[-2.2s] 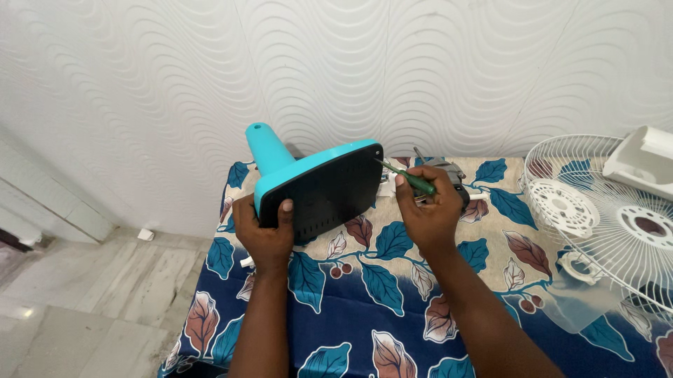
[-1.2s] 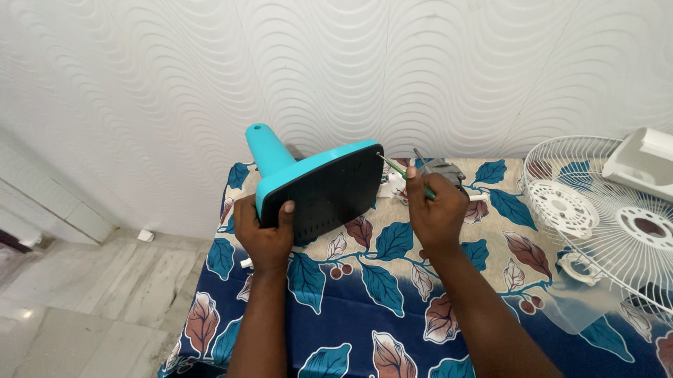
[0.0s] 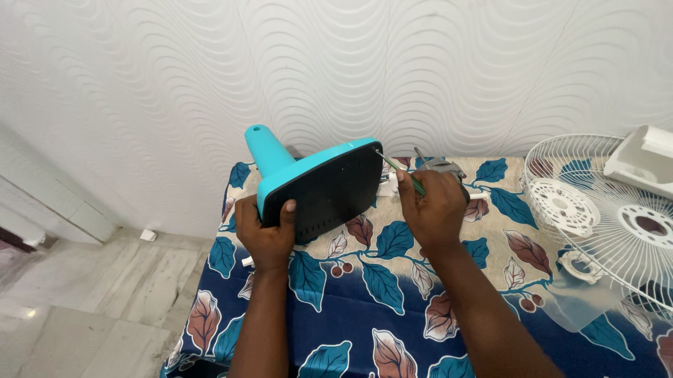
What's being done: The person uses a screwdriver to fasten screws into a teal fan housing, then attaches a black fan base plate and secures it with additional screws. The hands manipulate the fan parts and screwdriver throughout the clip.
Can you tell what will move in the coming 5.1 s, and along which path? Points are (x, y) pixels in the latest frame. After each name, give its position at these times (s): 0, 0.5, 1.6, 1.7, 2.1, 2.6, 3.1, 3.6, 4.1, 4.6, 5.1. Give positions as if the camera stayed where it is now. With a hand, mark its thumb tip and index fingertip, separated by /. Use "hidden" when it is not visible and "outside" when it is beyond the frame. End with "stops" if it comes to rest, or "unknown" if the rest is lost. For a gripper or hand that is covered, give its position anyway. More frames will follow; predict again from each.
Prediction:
green-handled screwdriver: (406, 174) (407, 174) (402, 176) (405, 179) (406, 174) (404, 170) (405, 171) (406, 172) (405, 166) (386, 174) (358, 217)
small silver screw: (376, 150) (379, 149) (377, 149) (381, 149) (376, 147) (378, 149) (379, 149) (381, 147) (385, 147) (363, 134) (363, 134)
left hand: (296, 200)/(274, 202) (297, 200)/(275, 202) (296, 197)/(271, 191) (298, 197)/(273, 189) (295, 197)/(270, 190) (298, 198)/(275, 193) (298, 198)/(274, 191) (300, 197)/(277, 192) (306, 199)/(282, 193) (284, 190)/(268, 186) (282, 195)/(271, 199)
right hand: (398, 175)/(413, 182) (399, 174)/(409, 179) (395, 178)/(403, 169) (393, 174)/(406, 179) (395, 172)/(409, 172) (399, 171)/(406, 167) (401, 172)/(408, 167) (397, 174)/(412, 170) (408, 158)/(423, 186) (390, 180)/(398, 195) (347, 220)/(362, 223)

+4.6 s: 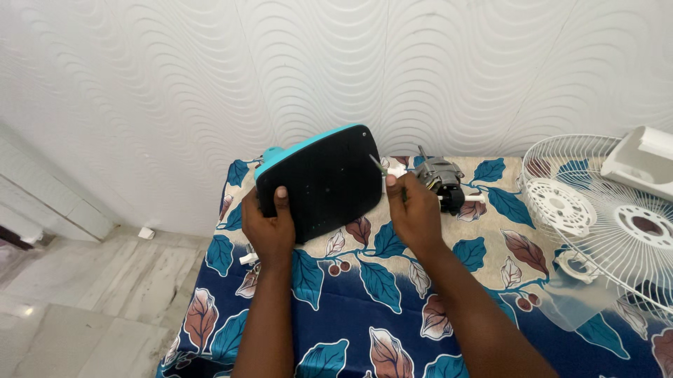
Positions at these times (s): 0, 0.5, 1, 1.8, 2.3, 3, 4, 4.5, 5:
green-handled screwdriver: (385, 172) (357, 215) (352, 232) (350, 234) (351, 233) (351, 234) (350, 234) (350, 232) (368, 209)
small silver screw: hidden hidden hidden hidden hidden hidden hidden (258, 270) (358, 231)
left hand: (284, 187)/(268, 183) (282, 193)/(270, 197) (260, 219)/(262, 214) (245, 278)/(237, 270) (261, 288)/(245, 270) (243, 276)/(248, 262) (258, 292)/(249, 278) (259, 279)/(253, 273) (358, 233)/(352, 229)
right hand: (389, 178)/(397, 193) (346, 218)/(361, 221) (343, 242)/(350, 230) (339, 245)/(348, 234) (340, 244)/(349, 233) (340, 245)/(349, 233) (339, 245)/(349, 234) (340, 241)/(347, 230) (362, 217)/(356, 215)

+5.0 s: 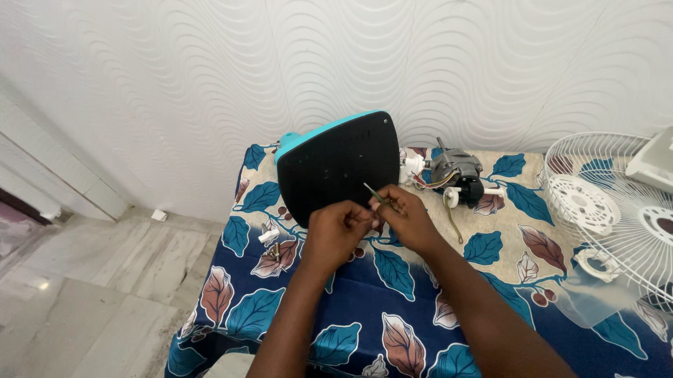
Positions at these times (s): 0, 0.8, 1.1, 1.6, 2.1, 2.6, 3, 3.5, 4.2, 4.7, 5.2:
green-handled screwdriver: (384, 200) (392, 194) (394, 194) (393, 194) (397, 186) (399, 188) (394, 193) (402, 193) stops
left hand: (374, 221)/(368, 218) (358, 198)/(355, 194) (323, 189)/(315, 183) (289, 181)/(288, 185) (283, 181)/(295, 184) (285, 180)/(295, 184) (285, 179)/(294, 186) (275, 181)/(288, 187) (270, 184)/(286, 187) (274, 183)/(290, 186) (275, 184)/(293, 189)
right hand: (377, 207)/(371, 205) (377, 201)/(378, 196) (380, 200)/(382, 195) (381, 200)/(383, 192) (391, 188)/(398, 193) (397, 193)/(408, 196) (391, 199)/(402, 203) (389, 202)/(394, 196) (387, 197)/(398, 197) stops

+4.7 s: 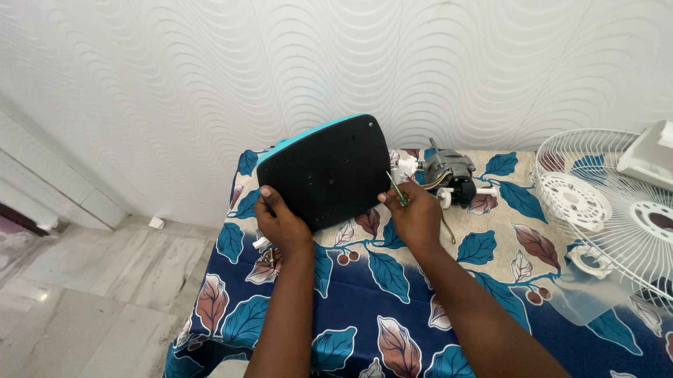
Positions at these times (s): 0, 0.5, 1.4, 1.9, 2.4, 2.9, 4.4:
green-handled screwdriver: (400, 193) (396, 195) (393, 199) (394, 199) (394, 199) (385, 193) (390, 198)

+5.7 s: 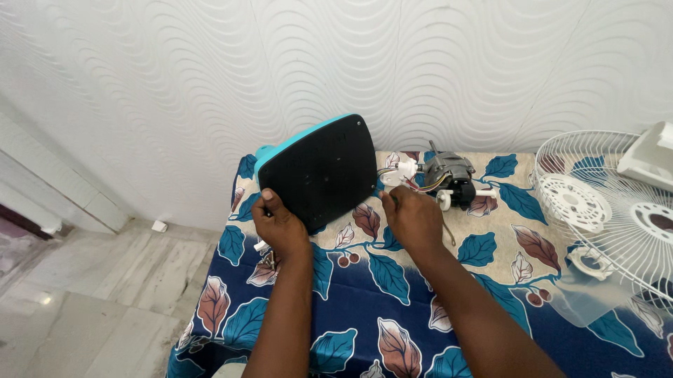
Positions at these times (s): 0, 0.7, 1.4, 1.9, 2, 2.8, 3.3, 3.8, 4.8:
green-handled screwdriver: (382, 193) (384, 193) (391, 200) (391, 196) (388, 195) (383, 203) (374, 220) (380, 229) (380, 229)
small silver screw: (372, 187) (374, 188) (374, 199) (372, 201) (372, 198) (364, 192) stops
left hand: (267, 190)/(275, 197) (269, 190)/(278, 198) (272, 191)/(281, 195) (273, 188)/(282, 197) (272, 188)/(281, 197) (281, 182)/(282, 195) (278, 203)/(275, 207) stops
right hand: (382, 194)/(391, 200) (385, 195)/(389, 196) (389, 202)/(391, 196) (387, 192)/(394, 197) (390, 192)/(392, 207) (382, 210)/(390, 212) (360, 220)/(375, 214) (304, 293)/(284, 277) (287, 283)/(271, 262)

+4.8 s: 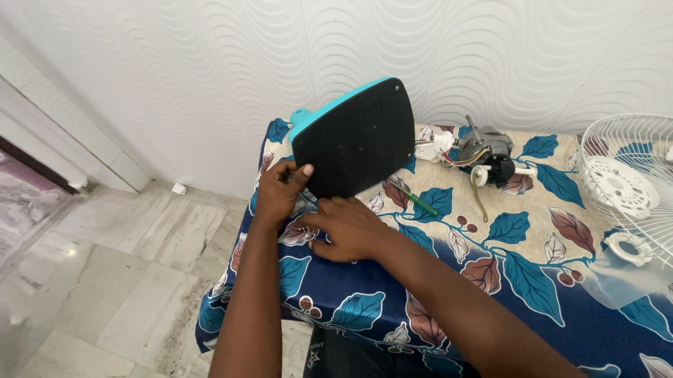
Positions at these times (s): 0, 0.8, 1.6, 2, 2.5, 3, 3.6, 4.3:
green-handled screwdriver: (415, 200) (415, 200) (415, 200) (415, 200) (415, 200) (415, 200) (415, 200) (392, 163)
small silver screw: hidden (318, 233) (340, 202) (338, 204) (335, 200) (332, 204) (331, 201) (327, 190)
left hand: (311, 167)/(309, 171) (310, 164)/(310, 169) (310, 161)/(312, 162) (325, 171)/(321, 179) (311, 163)/(318, 176) (324, 171)/(321, 182) (327, 170)/(322, 176) (321, 166)/(303, 162)
right hand: (317, 247)/(302, 227) (324, 237)/(321, 229) (343, 203)/(344, 198) (342, 207)/(341, 201) (338, 202)/(339, 196) (338, 205)/(335, 198) (335, 206)/(346, 198) (386, 190)/(383, 184)

